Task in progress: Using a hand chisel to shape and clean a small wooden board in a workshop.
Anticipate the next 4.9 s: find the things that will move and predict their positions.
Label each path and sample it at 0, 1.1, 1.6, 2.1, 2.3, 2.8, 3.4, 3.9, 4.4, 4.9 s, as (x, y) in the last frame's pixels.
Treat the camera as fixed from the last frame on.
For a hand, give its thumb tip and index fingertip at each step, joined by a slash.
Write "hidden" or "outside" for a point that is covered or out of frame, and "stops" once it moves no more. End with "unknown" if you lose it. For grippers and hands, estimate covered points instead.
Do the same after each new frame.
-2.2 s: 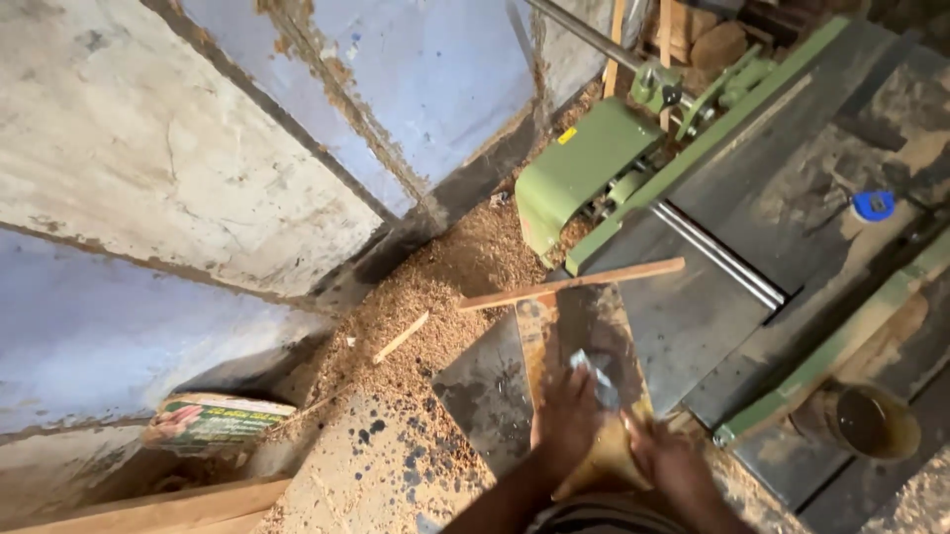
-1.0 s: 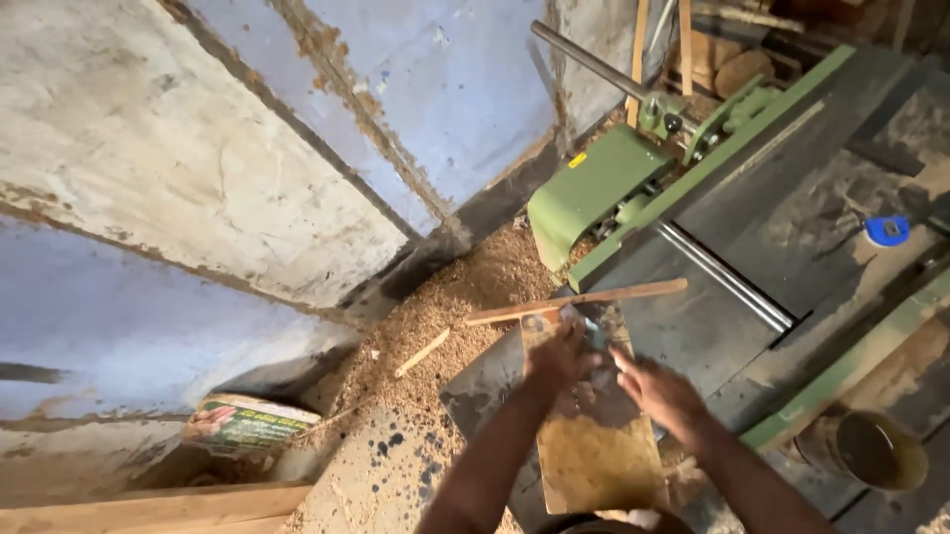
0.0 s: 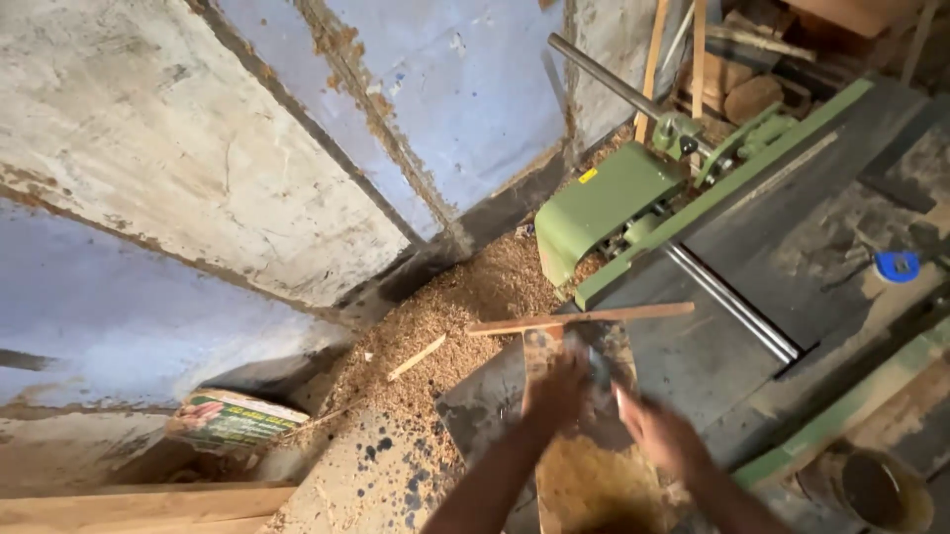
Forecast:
steel hand chisel with dark handle: (610, 383) (613, 433) (610, 406) (608, 382) (610, 376) (619, 421) (617, 430) (615, 410) (610, 396) (616, 383)
left hand: (592, 381)/(582, 350) (591, 431)/(588, 403) (588, 406)/(582, 378) (595, 407)/(591, 379) (596, 384)/(588, 356) (602, 418)/(592, 380) (598, 437)/(598, 416) (600, 393)/(593, 357) (587, 408)/(587, 380) (596, 406)/(601, 377)
right hand: (623, 414)/(617, 381) (634, 468)/(624, 432) (627, 446)/(620, 413) (626, 413)/(620, 395) (626, 414)/(621, 379) (635, 446)/(632, 423) (633, 456)/(628, 422) (628, 440)/(625, 405) (623, 437)/(620, 402) (637, 445)/(630, 411)

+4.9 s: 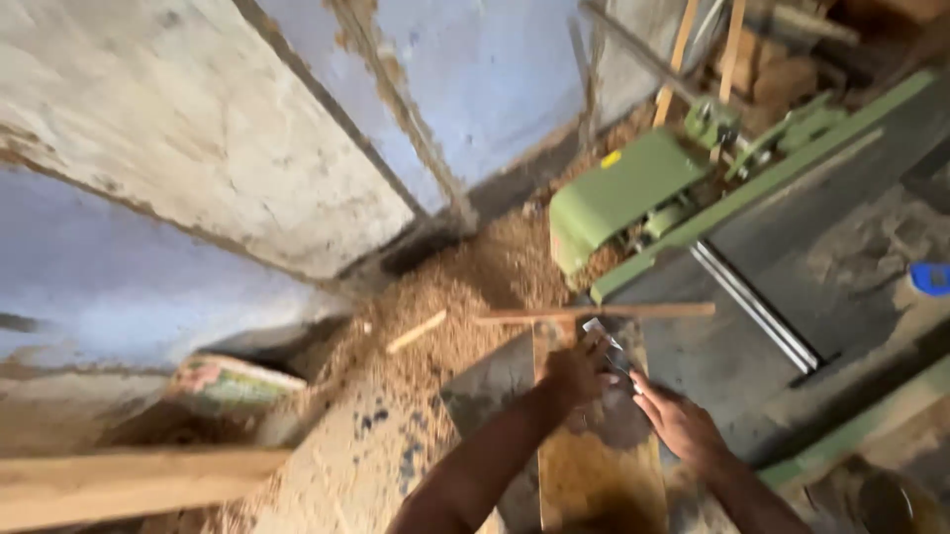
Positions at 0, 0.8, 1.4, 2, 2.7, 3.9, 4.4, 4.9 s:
steel hand chisel with dark handle: (626, 368) (639, 377) (631, 421) (637, 375) (629, 386) (619, 396) (624, 395) (621, 404)
left hand: (605, 390)/(611, 361) (605, 389)/(597, 343) (600, 408)/(591, 366) (625, 389)/(618, 343) (609, 393)/(598, 349) (605, 391)/(592, 348) (608, 386)/(592, 344) (610, 411)/(591, 356)
right hand: (643, 431)/(638, 396) (649, 413)/(658, 381) (646, 445)/(653, 411) (651, 401)/(649, 379) (640, 426)/(640, 392) (632, 416)/(631, 387) (635, 417)/(634, 390) (634, 427)/(633, 395)

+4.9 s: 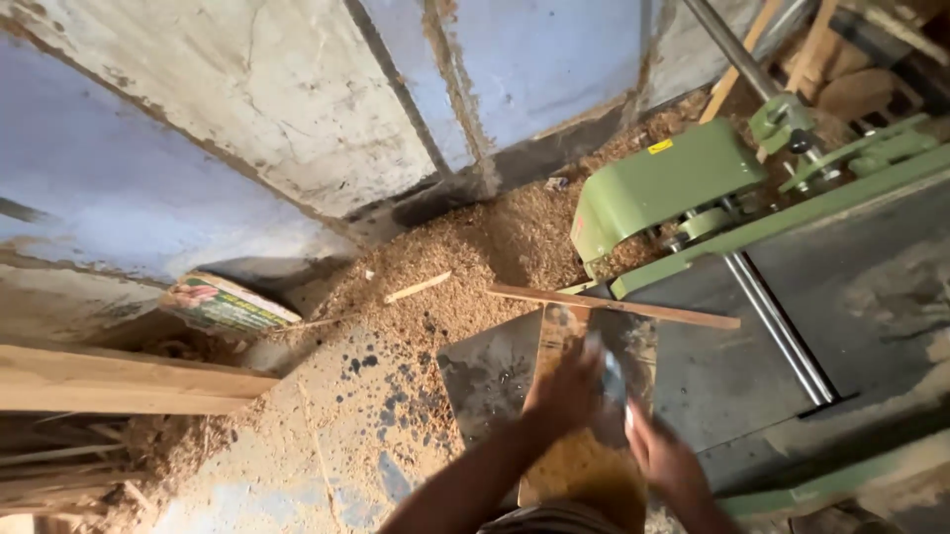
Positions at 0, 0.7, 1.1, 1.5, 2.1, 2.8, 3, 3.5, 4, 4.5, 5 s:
steel hand chisel with dark handle: (622, 400) (640, 388) (637, 400) (636, 374) (628, 406) (639, 398) (643, 368) (641, 396) (634, 357) (628, 358) (619, 362)
left hand: (610, 405)/(601, 348) (617, 430)/(615, 384) (609, 407)/(600, 356) (615, 383)/(601, 326) (601, 402)/(597, 356) (606, 382)/(607, 345) (615, 367)/(606, 320) (624, 391)/(617, 341) (623, 377)/(610, 318) (619, 374)/(607, 316) (609, 375)/(596, 320)
right hand: (630, 425)/(635, 392) (647, 410)/(660, 374) (645, 436)/(655, 400) (641, 408)/(651, 378) (640, 439)/(648, 409) (647, 435)/(655, 405) (648, 395)/(658, 369) (649, 410)/(642, 406) (637, 394)/(641, 369) (633, 389)/(638, 361) (626, 389)/(631, 359)

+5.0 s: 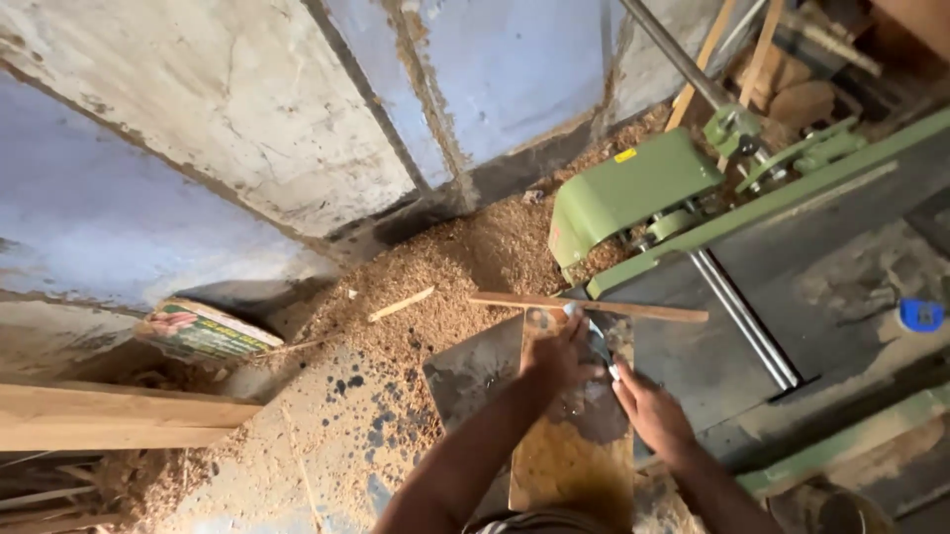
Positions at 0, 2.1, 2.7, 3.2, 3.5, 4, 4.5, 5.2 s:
steel hand chisel with dark handle: (609, 365) (623, 353) (603, 428) (606, 439) (607, 378) (617, 352) (623, 375) (621, 370)
left hand: (599, 378)/(584, 325) (572, 406)/(554, 374) (570, 441)/(578, 408) (585, 368)/(580, 339) (591, 381)/(585, 335) (594, 358)/(600, 334) (594, 424)/(595, 382) (598, 369)/(585, 322)

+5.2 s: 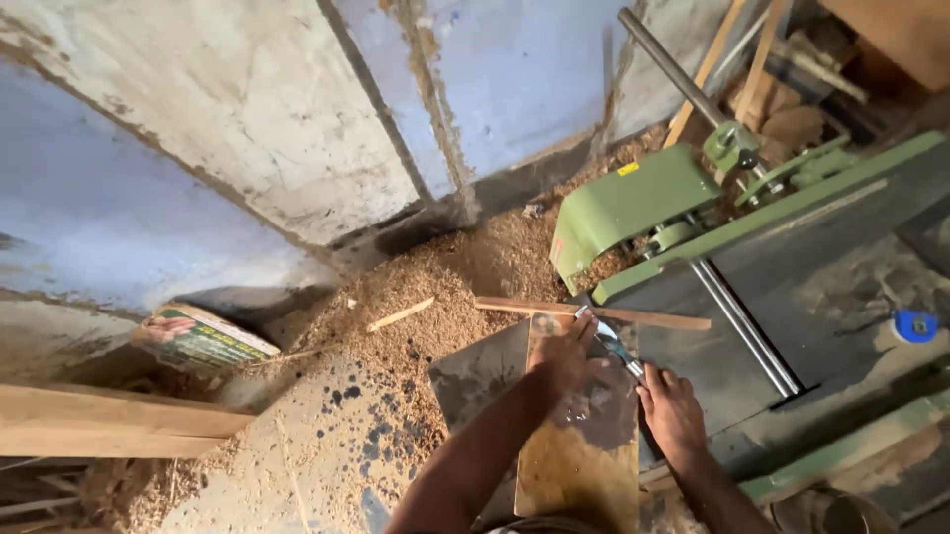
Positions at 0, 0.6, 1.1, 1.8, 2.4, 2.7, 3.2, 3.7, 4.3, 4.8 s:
steel hand chisel with dark handle: (631, 363) (621, 385) (618, 393) (619, 372) (615, 344) (628, 407) (625, 403) (618, 382) (636, 365) (634, 365)
left hand: (608, 363)/(592, 316) (602, 394)/(599, 355) (592, 377)/(597, 345) (605, 347)/(591, 305) (599, 353)/(589, 312) (592, 365)/(595, 341) (607, 407)/(601, 365) (602, 381)/(596, 348) (620, 367)/(616, 322) (599, 412)/(610, 389)
right hand: (639, 386)/(648, 362) (630, 416)/(634, 386) (629, 420)/(632, 392) (627, 403)/(628, 373) (623, 374)/(626, 346) (638, 432)/(639, 403) (635, 407)/(636, 376) (627, 416)/(629, 387) (644, 390)/(647, 361) (643, 393)/(657, 362)

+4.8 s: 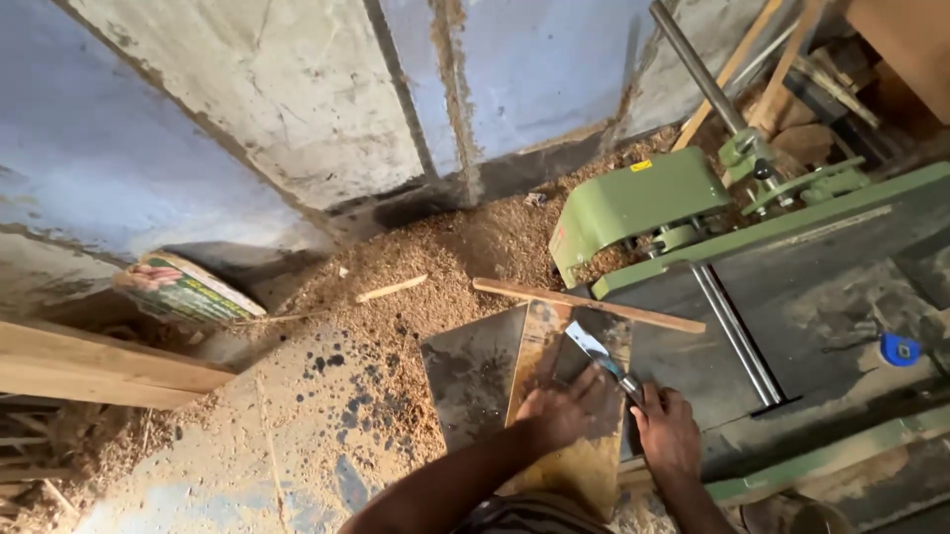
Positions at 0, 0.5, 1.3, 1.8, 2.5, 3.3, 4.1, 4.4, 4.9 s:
steel hand chisel with dark handle: (626, 384) (615, 442) (634, 380) (627, 399) (621, 378) (620, 414) (613, 455) (620, 405) (617, 426)
left hand: (588, 425)/(602, 404) (589, 437)/(584, 386) (597, 377)/(601, 348) (587, 422)/(602, 400) (607, 385)/(603, 345) (604, 406)/(596, 369) (600, 441)/(597, 407) (607, 401)/(605, 372) (602, 418)/(601, 388)
right hand: (632, 412)/(649, 384) (634, 466)/(641, 437) (643, 408)/(653, 380) (635, 430)/(632, 406) (626, 419)/(635, 391) (630, 445)/(636, 421) (622, 476)/(630, 450) (625, 436)/(636, 414) (625, 449)/(628, 432)

